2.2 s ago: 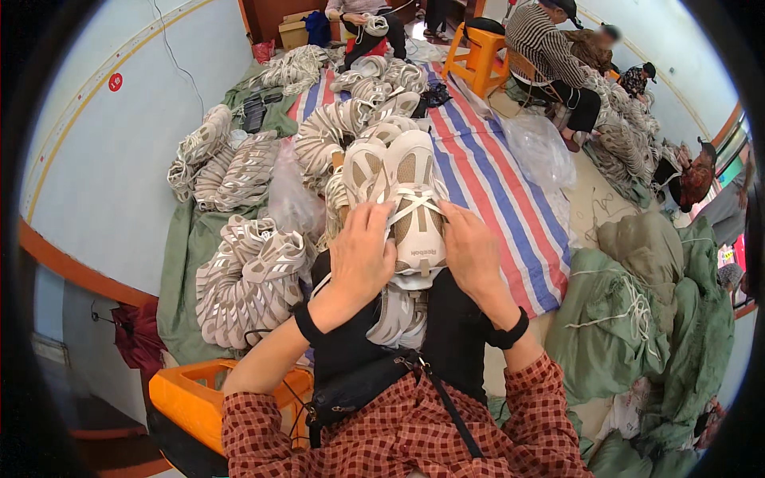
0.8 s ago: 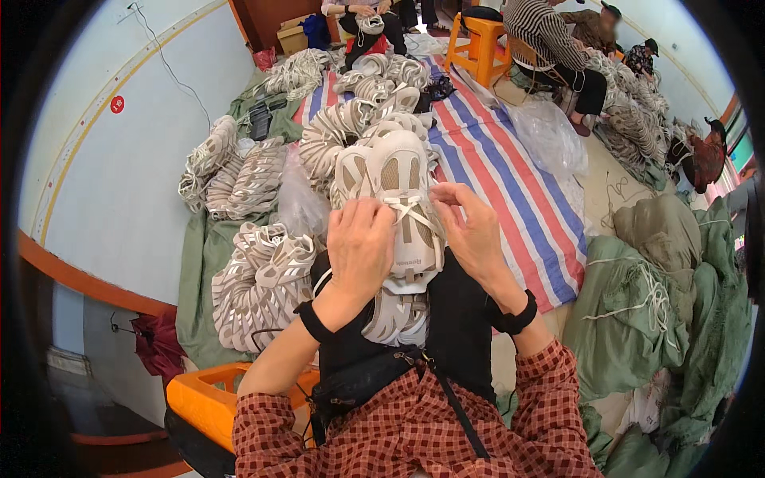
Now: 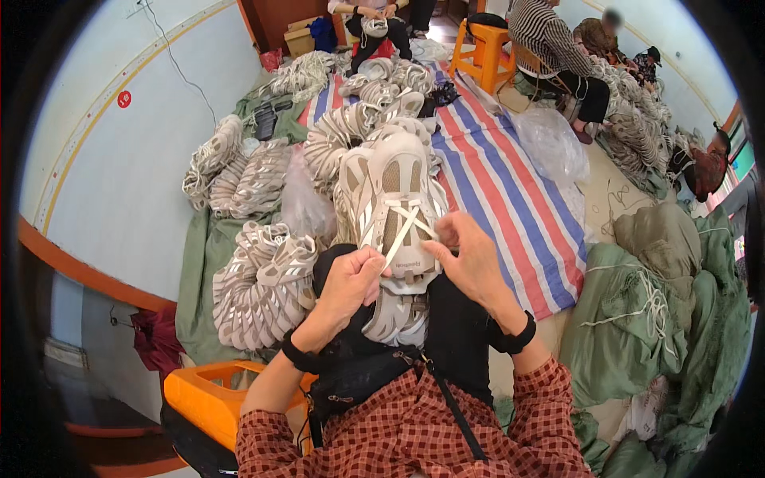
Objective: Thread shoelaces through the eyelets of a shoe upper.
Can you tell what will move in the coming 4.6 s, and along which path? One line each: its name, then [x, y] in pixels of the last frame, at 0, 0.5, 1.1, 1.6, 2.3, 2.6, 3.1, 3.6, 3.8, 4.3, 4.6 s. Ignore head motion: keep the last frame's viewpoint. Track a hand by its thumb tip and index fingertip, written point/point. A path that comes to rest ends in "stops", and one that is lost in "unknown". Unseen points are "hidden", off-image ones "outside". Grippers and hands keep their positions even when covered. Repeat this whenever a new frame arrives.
left hand: [382, 256]/[388, 274] [322, 268]/[329, 270] [122, 300]/[122, 290] [218, 243]/[224, 238] [360, 229]/[364, 229] [370, 221]/[369, 221] [390, 219]/[387, 206] [364, 235]/[366, 211] [363, 235]/[370, 216] [362, 237]/[370, 217] [386, 244]/[391, 215]
right hand: [433, 238]/[444, 237] [467, 245]/[471, 242] [643, 329]/[646, 318] [541, 257]/[535, 254] [437, 211]/[437, 207] [432, 207]/[436, 198] [437, 210]/[440, 212] [408, 267]/[400, 239] [391, 245]/[395, 231] [384, 243]/[395, 241] [428, 277]/[432, 260]

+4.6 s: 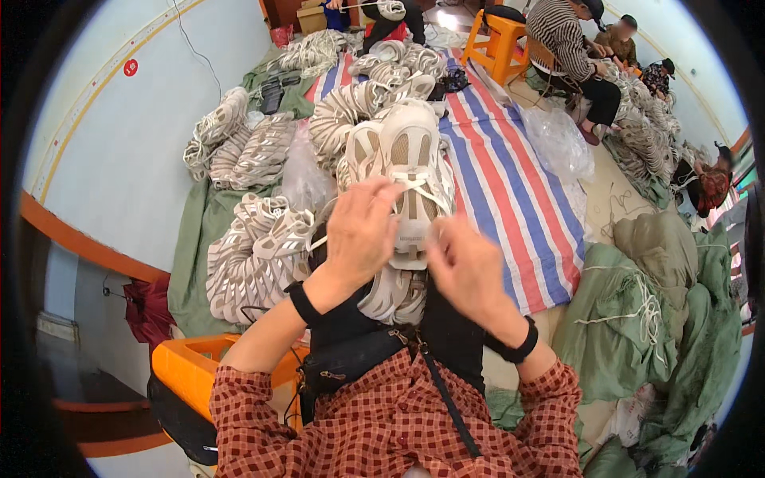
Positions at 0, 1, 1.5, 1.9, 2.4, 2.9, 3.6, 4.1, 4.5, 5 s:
left hand: [391, 215]/[398, 186] [429, 208]/[422, 194] [430, 203]/[426, 194] [410, 380]/[408, 373] [385, 185]/[381, 181] [402, 201]/[399, 194] [381, 205]/[381, 178] [413, 274]/[413, 255] [429, 267]/[432, 259] [202, 222]/[205, 223]
right hand: [431, 253]/[436, 236] [449, 205]/[439, 181] [446, 207]/[438, 182] [472, 228]/[471, 214] [405, 238]/[393, 221] [562, 267]/[560, 271] [628, 371]/[627, 369] [463, 205]/[460, 204] [468, 202]/[468, 195] [459, 212]/[460, 207]

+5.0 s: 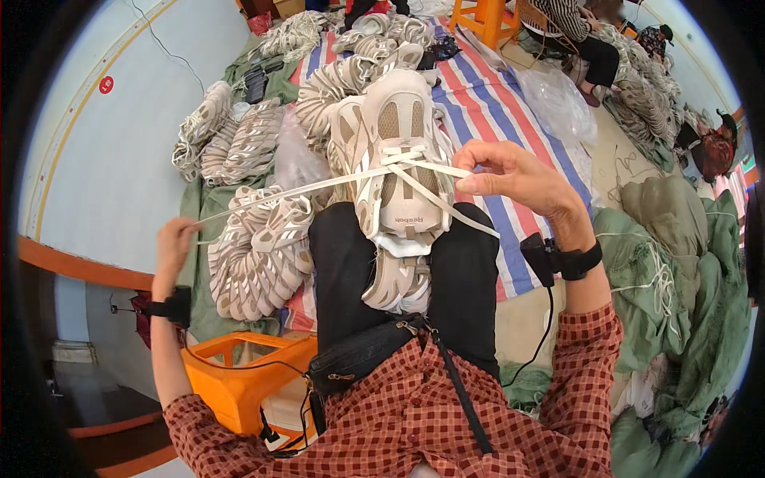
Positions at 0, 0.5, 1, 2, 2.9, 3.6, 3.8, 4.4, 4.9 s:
white flat shoelace: [400, 165] [402, 165] [406, 162] [408, 169] [410, 166] [442, 205] [448, 180] [394, 168] [403, 157]
left hand: [190, 227]/[194, 228] [234, 253]/[230, 235] [378, 205]/[374, 170] [397, 198]/[395, 190] [273, 178]/[272, 164] [296, 229]/[320, 208] [231, 240]/[249, 231] [143, 227]/[145, 224] [86, 264]/[83, 257]
right hand: [460, 189]/[461, 183] [440, 211]/[445, 172] [450, 209]/[450, 174] [465, 275]/[453, 269] [435, 340]/[428, 332] [514, 282]/[497, 284] [598, 240]/[584, 239] [628, 261]/[632, 247] [617, 247]/[612, 245]

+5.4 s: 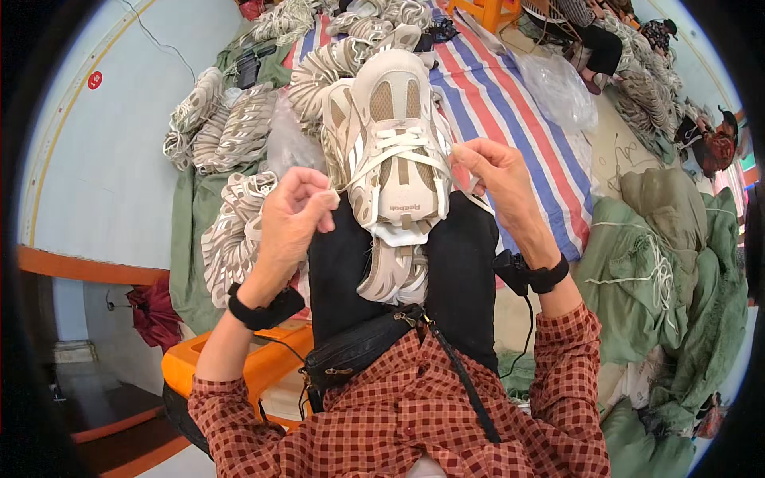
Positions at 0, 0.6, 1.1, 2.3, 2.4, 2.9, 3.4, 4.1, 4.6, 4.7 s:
left hand: [329, 189]/[331, 188] [355, 159]/[351, 155] [357, 156]/[358, 148] [362, 188]/[372, 169] [370, 174]/[371, 159] [432, 364]/[430, 362] [377, 161]/[376, 142] [378, 156]/[380, 135] [449, 232]/[455, 231] [455, 233]/[464, 237]
right hand: [458, 151]/[453, 161] [439, 149]/[444, 155] [437, 155]/[445, 160] [424, 183]/[419, 171] [419, 175]/[418, 164] [420, 297]/[402, 278] [605, 230]/[590, 238] [608, 288]/[606, 285] [486, 168]/[483, 155] [441, 151]/[441, 136]

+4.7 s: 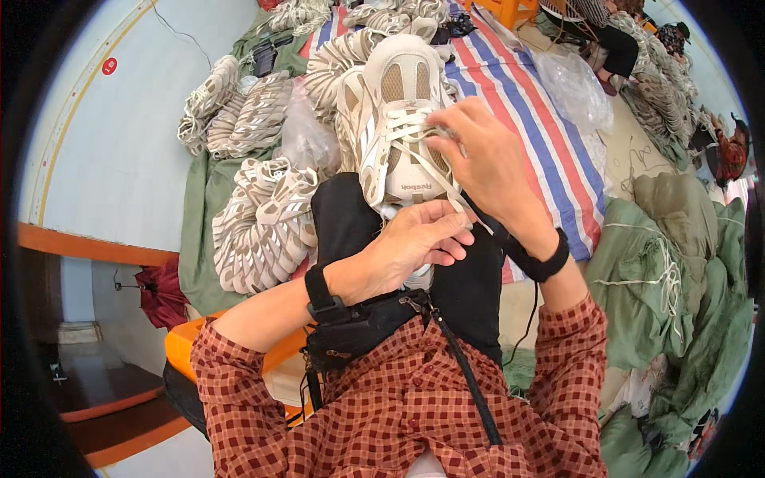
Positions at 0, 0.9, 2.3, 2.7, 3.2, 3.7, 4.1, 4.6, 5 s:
beige and white shoe upper: [410, 125] [403, 128] [423, 136] [407, 127] [415, 131] [408, 129] [408, 129] [408, 129] [404, 122]
white flat shoelace: [412, 136] [402, 138] [444, 138] [439, 136] [447, 138] [423, 139] [415, 143] [393, 143] [379, 115]
left hand: [460, 215]/[469, 220] [133, 237]/[133, 239] [388, 146]/[385, 135] [374, 161]/[370, 148] [382, 127]/[380, 97] [428, 162]/[415, 156] [261, 186]/[254, 186] [248, 279]/[245, 252] [328, 137]/[342, 101]
right hand: [448, 133]/[448, 118] [453, 156]/[444, 144] [466, 248]/[456, 241] [356, 307]/[345, 289] [309, 326]/[302, 311] [399, 348]/[388, 339] [586, 254]/[581, 245] [477, 194]/[485, 174] [404, 154]/[412, 124]

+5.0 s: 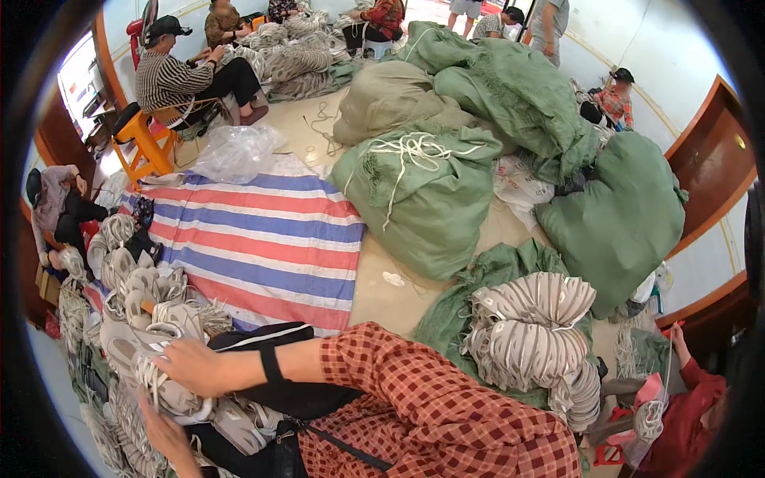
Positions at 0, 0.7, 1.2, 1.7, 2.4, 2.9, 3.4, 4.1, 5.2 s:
beige and white shoe upper: [155, 368] [151, 375] [151, 375] [151, 375] [146, 376] [146, 379] [138, 392] [145, 383] [150, 380]
left hand: [157, 412]/[136, 388] [139, 429]/[143, 425] unknown
right hand: [182, 376]/[163, 358] [162, 370]/[156, 367] [397, 115]/[387, 108] [184, 329]/[187, 333] [169, 341]/[165, 338] [171, 351]/[165, 342] [167, 378]/[151, 373] [145, 363]/[151, 360] [143, 360]/[148, 357]

